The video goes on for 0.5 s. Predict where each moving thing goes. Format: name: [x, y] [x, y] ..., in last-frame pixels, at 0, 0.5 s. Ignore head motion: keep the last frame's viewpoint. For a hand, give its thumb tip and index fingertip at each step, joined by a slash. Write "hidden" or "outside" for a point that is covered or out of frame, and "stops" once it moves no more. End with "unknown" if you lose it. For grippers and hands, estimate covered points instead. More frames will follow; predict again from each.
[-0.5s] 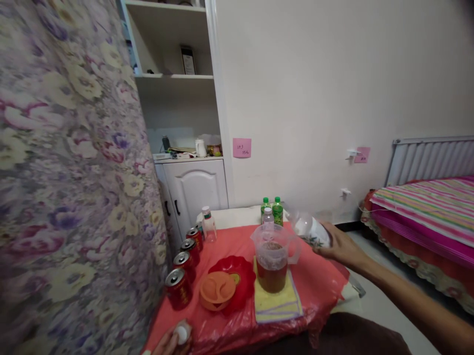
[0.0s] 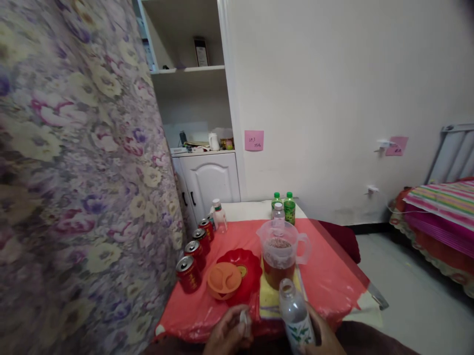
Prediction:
clear plastic bottle with white label: [296, 318] [292, 332]
white bottle cap: [244, 318] [271, 304]
left hand: [248, 319]/[253, 308] [279, 312]/[277, 295]
right hand: [301, 349]/[288, 302] outside/[283, 311]

